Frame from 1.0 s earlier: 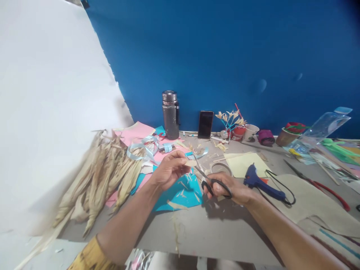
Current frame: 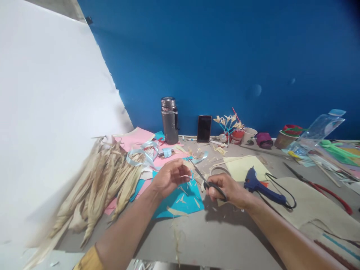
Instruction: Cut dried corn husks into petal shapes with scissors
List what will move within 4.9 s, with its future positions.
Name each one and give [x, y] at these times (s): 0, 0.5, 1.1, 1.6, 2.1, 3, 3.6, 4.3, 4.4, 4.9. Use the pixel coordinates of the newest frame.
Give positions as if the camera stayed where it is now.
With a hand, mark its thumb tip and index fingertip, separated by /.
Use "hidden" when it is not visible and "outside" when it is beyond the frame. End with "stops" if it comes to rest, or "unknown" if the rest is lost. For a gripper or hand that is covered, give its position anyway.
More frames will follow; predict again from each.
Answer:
black-handled scissors: [205, 181] [204, 182] [204, 183] [204, 184] [212, 168] [218, 165] [215, 169] [202, 179] stops
small corn husk petal piece: [187, 165] [187, 166] [186, 166] [186, 167] [194, 169] [204, 174] [204, 174] [194, 168] stops
left hand: [184, 161]/[184, 164] [185, 163]/[182, 165] [185, 163]/[182, 165] [185, 163]/[182, 165] [190, 166]/[186, 167] [205, 181]/[201, 182] [206, 181]/[201, 181] [195, 170]/[191, 171] stops
right hand: [207, 192]/[210, 197] [205, 195]/[211, 198] [204, 197]/[212, 199] [203, 196]/[212, 202] [206, 180]/[203, 177] [207, 175]/[209, 170] [204, 179]/[207, 173] [201, 187]/[205, 198] [201, 187]/[205, 198] [198, 191]/[205, 198]

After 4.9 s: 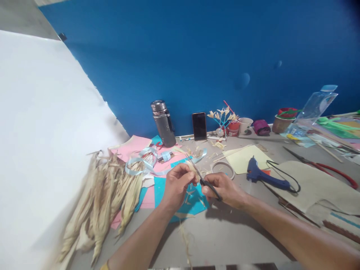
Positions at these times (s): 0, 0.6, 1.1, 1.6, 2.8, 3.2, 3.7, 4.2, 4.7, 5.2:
black-handled scissors: [202, 180] [202, 180] [212, 169] hidden [204, 178] [202, 180] [203, 193] [202, 192] [204, 198] [204, 197]
small corn husk petal piece: [192, 170] [193, 171] [199, 173] [191, 168] [183, 166] [185, 166] [199, 181] [198, 175] [201, 177] [202, 177]
left hand: [196, 172]/[191, 174] [197, 173]/[191, 174] [200, 175]/[197, 177] [188, 167]/[185, 169] [188, 171]/[183, 158] [184, 170]/[184, 164] [203, 181]/[204, 182] [200, 178]/[198, 173] [201, 180]/[199, 175] [204, 181]/[200, 174]
right hand: [199, 192]/[208, 197] [198, 192]/[209, 196] [203, 183]/[207, 178] unknown

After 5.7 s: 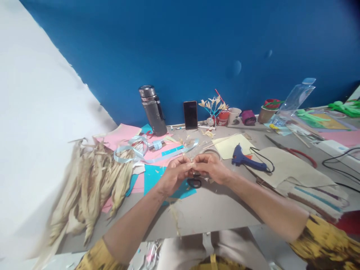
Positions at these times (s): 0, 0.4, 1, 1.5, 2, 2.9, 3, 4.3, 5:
black-handled scissors: [192, 179] [192, 179] [192, 179] [192, 179] [192, 179] [187, 177] [186, 178] [187, 167] [187, 169]
small corn husk petal piece: [191, 164] [192, 167] [192, 164] [192, 167] [192, 166] [180, 158] [178, 154] [172, 152] [172, 153]
left hand: [193, 164]/[191, 166] [192, 168]/[188, 172] [186, 162]/[190, 167] [194, 166]/[191, 170] [192, 165]/[189, 169] [181, 156]/[178, 159] [178, 155]/[176, 157] [172, 153]/[169, 155] [172, 153]/[170, 156]
right hand: [192, 166]/[195, 169] [192, 169]/[196, 171] [195, 165]/[197, 167] [193, 168]/[194, 171] [197, 162]/[199, 165] [193, 177]/[194, 174] [195, 182]/[195, 177] [185, 179]/[194, 179] [183, 181]/[195, 182]

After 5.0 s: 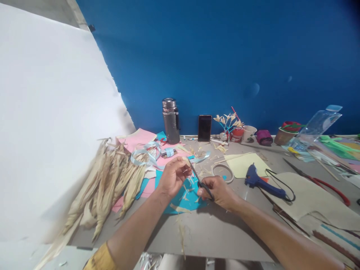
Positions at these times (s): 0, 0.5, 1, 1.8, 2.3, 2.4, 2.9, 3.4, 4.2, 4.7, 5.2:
black-handled scissors: [199, 181] [201, 175] [211, 167] [217, 163] [198, 183] [198, 184] [193, 194] [195, 194] [189, 198] [230, 148] [214, 158]
small corn husk petal piece: [187, 162] [189, 159] [197, 169] [200, 169] [195, 132] [200, 128] [221, 138] [218, 136] hidden hidden hidden
left hand: [187, 162]/[184, 164] [188, 162]/[184, 164] [195, 167]/[189, 168] [201, 171]/[196, 172] [195, 136]/[193, 129] [202, 133]/[201, 127] [219, 141]/[220, 139] [217, 139]/[218, 138] [199, 195]/[199, 189] [201, 179]/[201, 183] [199, 170]/[195, 173]
right hand: [195, 193]/[205, 196] [199, 184]/[203, 193] [203, 178]/[203, 172] [205, 172]/[207, 169] [203, 194]/[203, 182] [204, 196]/[202, 183] [198, 206]/[200, 194] [199, 206]/[202, 194] [196, 205]/[198, 199] [221, 158]/[220, 158] [215, 166]/[213, 168]

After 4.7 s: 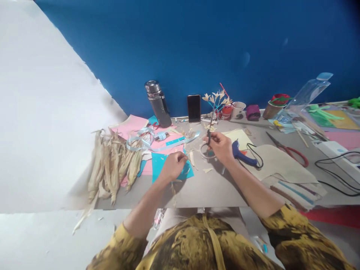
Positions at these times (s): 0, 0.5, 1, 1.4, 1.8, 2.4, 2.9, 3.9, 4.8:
black-handled scissors: [210, 131] [197, 141] [185, 162] [186, 160] [186, 155] stops
short pale corn husk strip: [192, 158] [184, 155] [181, 154] [183, 160] [185, 161] [190, 166] [187, 165] [189, 160] [188, 164]
left hand: [188, 158]/[188, 161] [186, 151]/[183, 154] [182, 157]/[182, 160] [183, 161]/[186, 162] [185, 163]/[186, 157] [186, 168]/[185, 176] [186, 167]/[185, 177] [185, 167]/[187, 157] [187, 165]/[189, 168]
right hand: [204, 140]/[204, 139] [199, 147]/[198, 148] [190, 166]/[191, 168] [190, 163]/[188, 166] [192, 164]/[187, 163] [195, 157]/[192, 158] [192, 164]/[188, 164] [193, 160]/[193, 162] [192, 164]/[188, 165]

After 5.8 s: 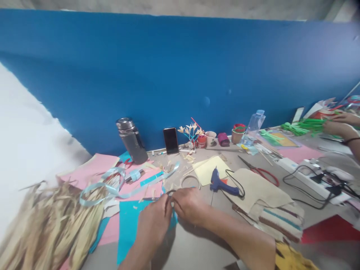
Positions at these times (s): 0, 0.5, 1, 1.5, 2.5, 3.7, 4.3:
short pale corn husk strip: [171, 198] [172, 195] [173, 193] [172, 190] [173, 193] [176, 191] [177, 193]
left hand: [168, 201]/[168, 209] [169, 199]/[171, 205] [168, 194]/[168, 200] [166, 194]/[169, 189] [170, 196]/[170, 205] stops
right hand: [174, 205]/[176, 206] [176, 205]/[177, 205] [176, 201]/[178, 203] [179, 196]/[181, 200] [177, 193]/[176, 191] [181, 190]/[178, 192] [182, 192]/[176, 190]

